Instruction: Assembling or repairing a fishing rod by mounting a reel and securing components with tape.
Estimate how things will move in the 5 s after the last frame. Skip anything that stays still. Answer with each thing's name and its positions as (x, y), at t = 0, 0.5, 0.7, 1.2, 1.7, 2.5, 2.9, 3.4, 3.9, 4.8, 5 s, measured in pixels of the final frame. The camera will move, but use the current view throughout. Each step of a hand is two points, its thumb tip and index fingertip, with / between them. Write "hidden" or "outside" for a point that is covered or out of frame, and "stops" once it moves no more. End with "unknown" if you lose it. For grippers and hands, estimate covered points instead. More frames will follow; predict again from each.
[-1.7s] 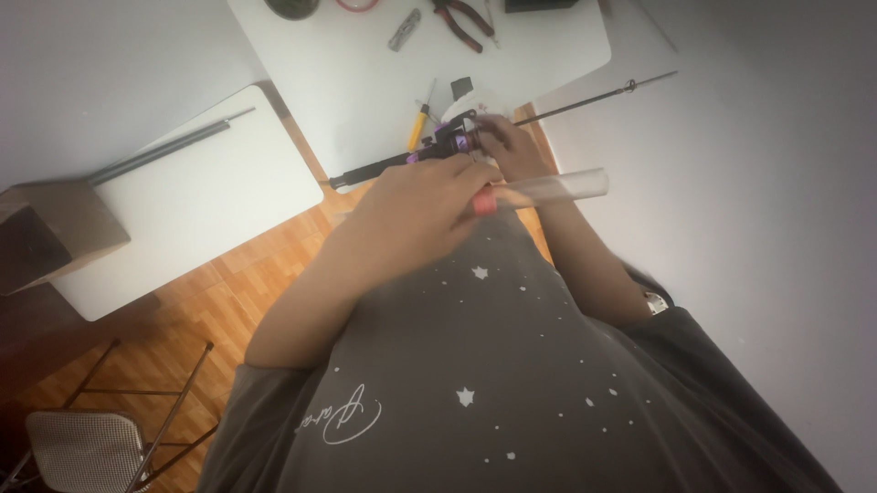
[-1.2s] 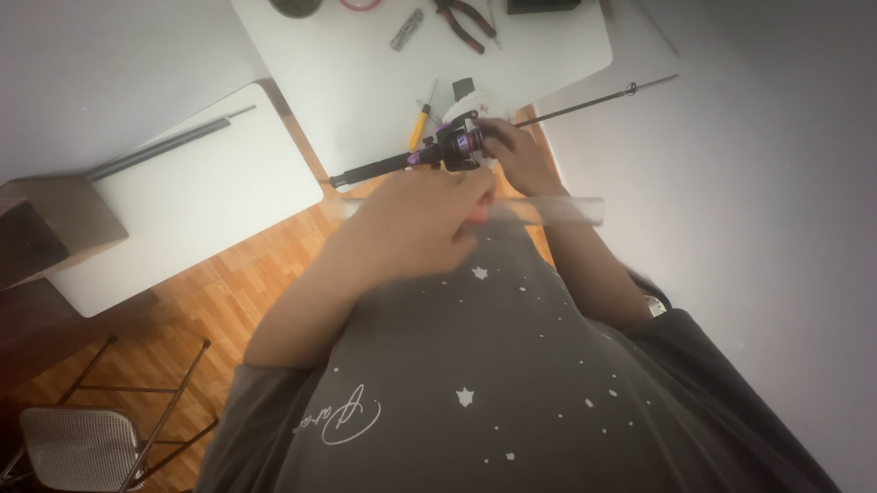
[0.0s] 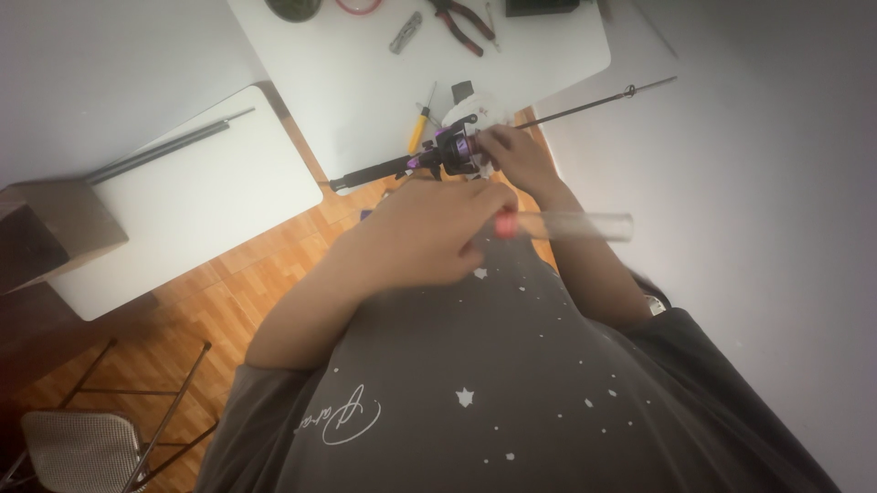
clear plastic tube wound with red line: (500, 223) (501, 225) (502, 223) (510, 237) (507, 181) (519, 186) (518, 187) (510, 162) (521, 156) (528, 172) (530, 174)
left hand: (469, 243)/(498, 217) (470, 234)/(493, 216) (467, 241)/(494, 217) (475, 241)/(499, 224) (480, 215)/(495, 166) (482, 216)/(502, 166) (478, 200)/(495, 166) (476, 190)/(484, 151) (490, 186)/(494, 143) (483, 207)/(505, 153) (483, 208)/(509, 149)
right hand: (482, 138)/(482, 147) (486, 142)/(476, 135) (489, 137)/(483, 140) (487, 140)/(476, 133) (485, 150)/(477, 133) (477, 191)/(474, 153) (482, 147)/(473, 123) (478, 149)/(475, 115) (470, 150)/(467, 120) stops

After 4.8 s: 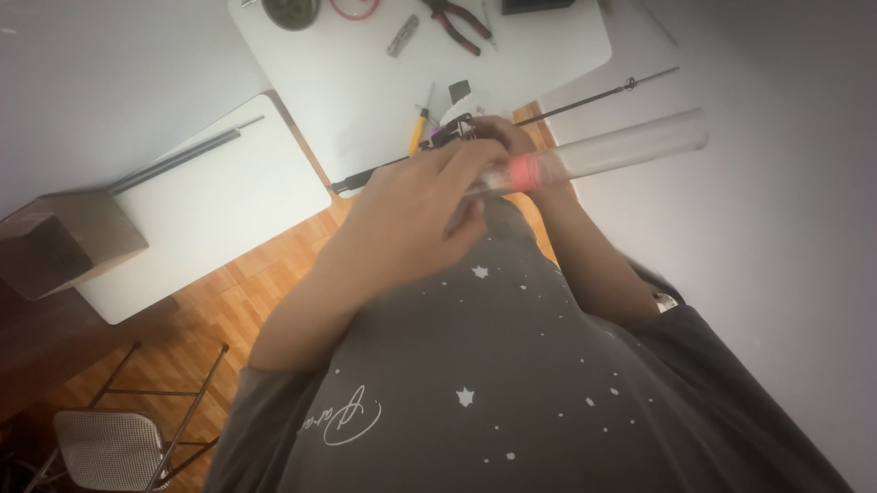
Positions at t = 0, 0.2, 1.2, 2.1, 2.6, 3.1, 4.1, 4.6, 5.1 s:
left hand: (475, 210)/(494, 156) (475, 211)/(496, 152) (460, 206)/(483, 155) (473, 208)/(481, 157) (475, 202)/(483, 159) (471, 200)/(487, 154) (466, 199)/(481, 154) (468, 201)/(477, 163) (461, 196)/(485, 151)
right hand: (476, 155)/(470, 124) (475, 155)/(468, 128) (480, 131)/(473, 123) (481, 131)/(475, 120) (479, 144)/(472, 138) (478, 127)/(471, 121) (479, 124)/(471, 122) (471, 171)/(469, 142) (477, 135)/(479, 142)

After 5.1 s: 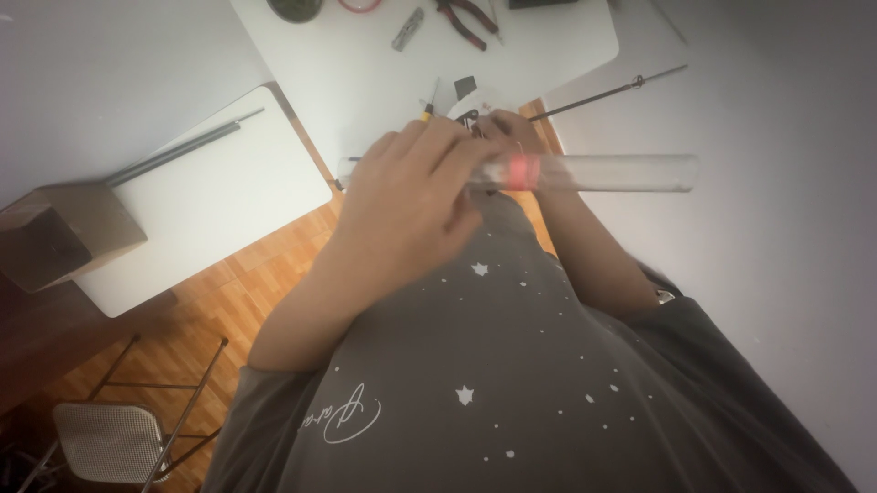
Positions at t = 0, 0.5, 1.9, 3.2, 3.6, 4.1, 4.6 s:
left hand: (464, 193)/(489, 146) (465, 190)/(481, 156) (460, 189)/(474, 152) (465, 203)/(464, 169) (471, 193)/(470, 160) (468, 197)/(478, 154) (468, 196)/(480, 159)
right hand: (479, 132)/(481, 139) (480, 147)/(483, 128) (487, 130)/(478, 127) (482, 130)/(481, 142) (482, 121)/(480, 120) (483, 142)/(478, 135) (483, 125)/(479, 127)

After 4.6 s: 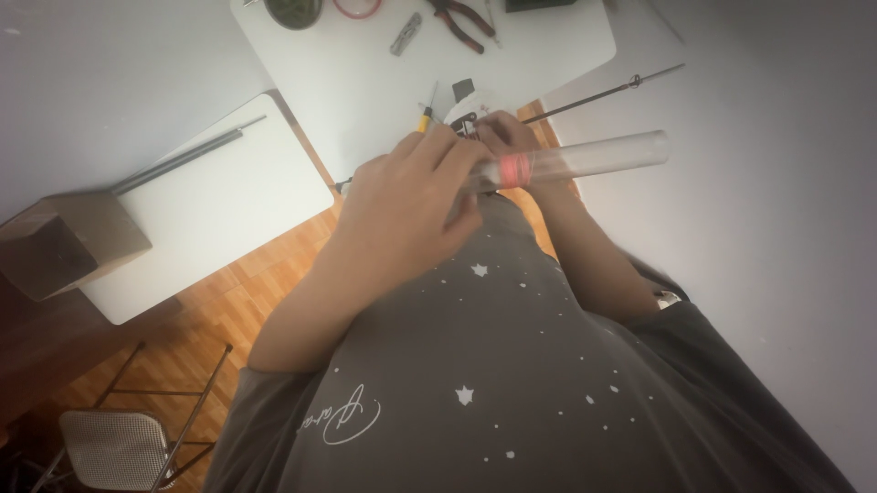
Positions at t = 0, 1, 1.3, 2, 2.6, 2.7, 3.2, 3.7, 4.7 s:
clear plastic tube wound with red line: (508, 170) (500, 180) (498, 176) (499, 174) (493, 170) (493, 174) (495, 167) (491, 175) (486, 178)
left hand: (465, 198)/(476, 161) (464, 199)/(463, 165) (462, 196)/(478, 148) (462, 196)/(471, 158) (459, 192)/(474, 144) (457, 196)/(468, 150) (461, 197)/(471, 155) (458, 198)/(476, 136) (462, 195)/(471, 148)
right hand: (481, 128)/(478, 130) (481, 154)/(478, 135) (485, 138)/(483, 148) (481, 133)/(481, 135) (477, 163)/(474, 144) (479, 145)/(483, 145) (475, 146)/(487, 135) (477, 138)/(476, 131) (475, 139)/(480, 139)

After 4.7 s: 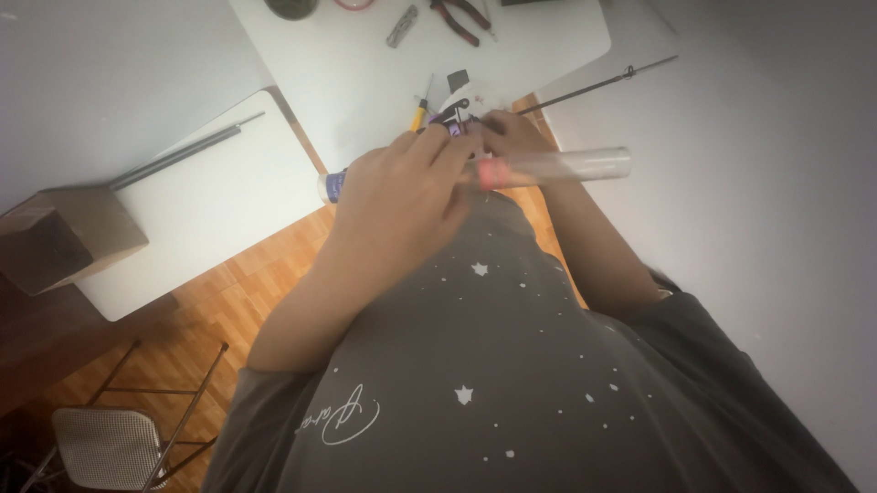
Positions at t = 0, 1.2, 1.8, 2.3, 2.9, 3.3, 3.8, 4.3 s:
clear plastic tube wound with red line: (485, 174) (478, 163) (479, 162) (470, 168) (469, 170) (473, 165) stops
left hand: (461, 192)/(470, 144) (452, 191)/(457, 154) (454, 189)/(460, 148) (451, 195)/(457, 146) (449, 184)/(444, 151) (451, 193)/(460, 143) (452, 181)/(453, 139) (451, 187)/(459, 134)

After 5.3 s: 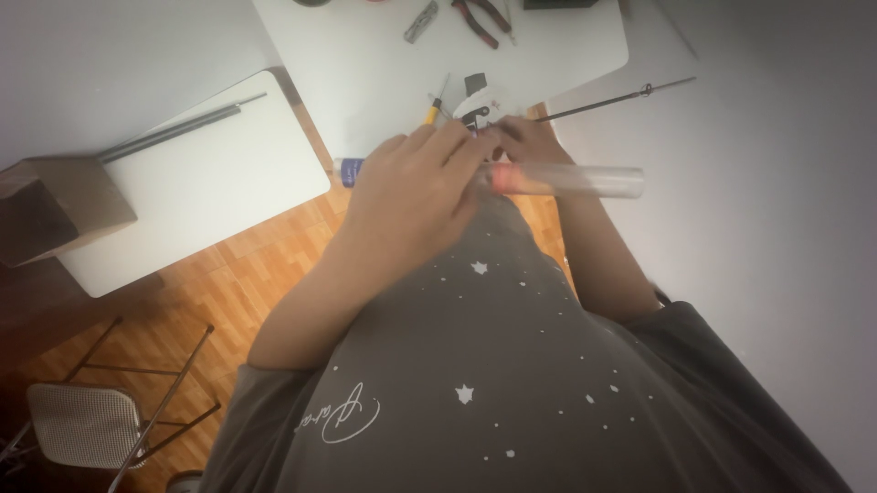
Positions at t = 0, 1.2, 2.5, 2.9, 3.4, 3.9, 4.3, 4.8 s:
clear plastic tube wound with red line: (497, 178) (501, 187) (497, 165) (494, 166) (503, 179) (505, 181) (509, 158) (504, 157)
left hand: (469, 185)/(487, 139) (482, 203)/(489, 169) (470, 192)/(483, 150) (472, 194)/(489, 142) (480, 199)/(492, 158) (486, 205)/(506, 157) (489, 184)/(514, 131) (483, 180)/(510, 132)
right hand: (492, 182)/(481, 137) (477, 161)/(478, 120) (486, 148)/(485, 123) (493, 164)/(493, 131) (500, 153)/(490, 136) (494, 153)/(491, 138) (505, 136)/(491, 130) (487, 147)/(490, 131)

